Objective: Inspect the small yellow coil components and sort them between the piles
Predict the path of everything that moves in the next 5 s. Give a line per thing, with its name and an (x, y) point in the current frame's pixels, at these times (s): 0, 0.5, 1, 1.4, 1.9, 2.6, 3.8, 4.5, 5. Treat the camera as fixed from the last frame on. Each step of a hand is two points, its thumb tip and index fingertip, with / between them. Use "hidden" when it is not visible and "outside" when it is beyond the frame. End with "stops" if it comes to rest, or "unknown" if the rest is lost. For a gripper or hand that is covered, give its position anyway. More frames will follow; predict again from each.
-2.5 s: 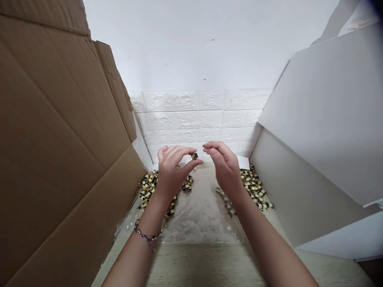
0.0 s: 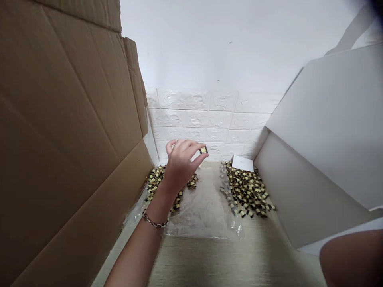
small yellow and black coil component: (203, 151) (197, 144) (201, 147) (203, 148) stops
left hand: (207, 153)/(205, 148) (203, 148)/(199, 141) (205, 150)/(201, 144) (207, 152)/(204, 145) (208, 152)/(205, 146) (208, 152)/(206, 146) (205, 148)/(210, 150) stops

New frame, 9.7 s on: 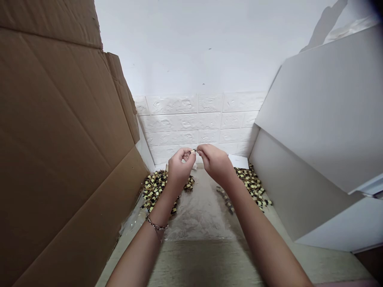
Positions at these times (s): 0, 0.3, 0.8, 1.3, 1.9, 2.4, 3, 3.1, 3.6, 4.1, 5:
right hand: (200, 152)/(196, 154) (201, 152)/(196, 153) (202, 151)/(198, 153) (202, 150)/(198, 152) (201, 151)/(197, 152) (200, 151)/(196, 152) (200, 151)/(196, 154) (199, 152)/(196, 155) (193, 157)/(191, 161) (205, 154)/(205, 159) (204, 152)/(199, 154)

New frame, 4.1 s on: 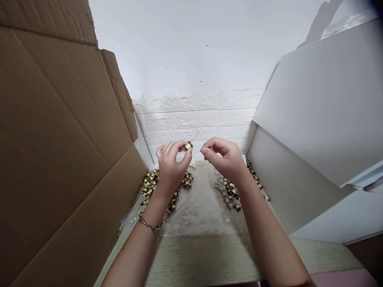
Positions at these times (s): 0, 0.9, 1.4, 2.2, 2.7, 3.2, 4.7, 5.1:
left hand: (190, 149)/(189, 148) (195, 150)/(199, 150) (195, 150)/(198, 149) (191, 151)/(191, 149) stops
right hand: (202, 151)/(202, 156) (201, 149)/(196, 151) (199, 149)/(195, 152) (204, 144)/(199, 140) (204, 144)/(201, 140) (205, 143)/(202, 140) (199, 146)/(198, 149) (200, 146)/(200, 152)

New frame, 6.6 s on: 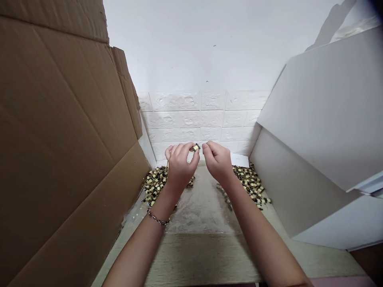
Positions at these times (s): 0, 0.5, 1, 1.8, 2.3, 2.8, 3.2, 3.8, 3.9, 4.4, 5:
small yellow and black coil component: (196, 147) (195, 148) (196, 150) (192, 144) (196, 148) (196, 149) (197, 148) (194, 146) (195, 146) (199, 148) (203, 152)
left hand: (197, 151)/(197, 149) (196, 151)/(195, 147) (196, 155)/(196, 150) (192, 146)/(194, 151) (194, 148)/(199, 154) (197, 150)/(202, 153) (198, 150)/(201, 155) (195, 149)/(196, 148) (196, 150)/(197, 148) (198, 154)/(202, 149) (205, 156)/(208, 154)
right hand: (204, 145)/(209, 157) (202, 148)/(206, 159) (197, 153)/(200, 160) (203, 150)/(200, 154) (203, 151)/(197, 149) (203, 150)/(197, 150) (204, 151)/(198, 154) (202, 154)/(203, 150) (202, 152)/(204, 147) (205, 150)/(204, 153) (210, 148)/(208, 152)

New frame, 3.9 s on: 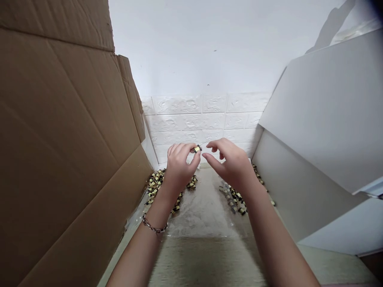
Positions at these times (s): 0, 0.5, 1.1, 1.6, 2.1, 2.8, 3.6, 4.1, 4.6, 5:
small yellow and black coil component: (197, 149) (201, 151) (206, 155) (207, 153) (204, 152) (202, 149) (199, 150) stops
left hand: (199, 153)/(199, 151) (201, 157)/(204, 152) (207, 159)/(211, 157) (206, 154)/(210, 159) (202, 153)/(205, 157) (203, 151)/(204, 152) (199, 156)/(201, 150) (198, 157)/(200, 151) (200, 156)/(202, 152) (203, 156)/(203, 154)
right hand: (205, 155)/(206, 149) (208, 152)/(206, 155) (213, 151)/(211, 155) (214, 149)/(210, 153) (211, 150)/(208, 153) (209, 151)/(207, 155) (210, 149)/(208, 153) (208, 150)/(206, 155) (204, 151)/(203, 154) (209, 148)/(210, 154)

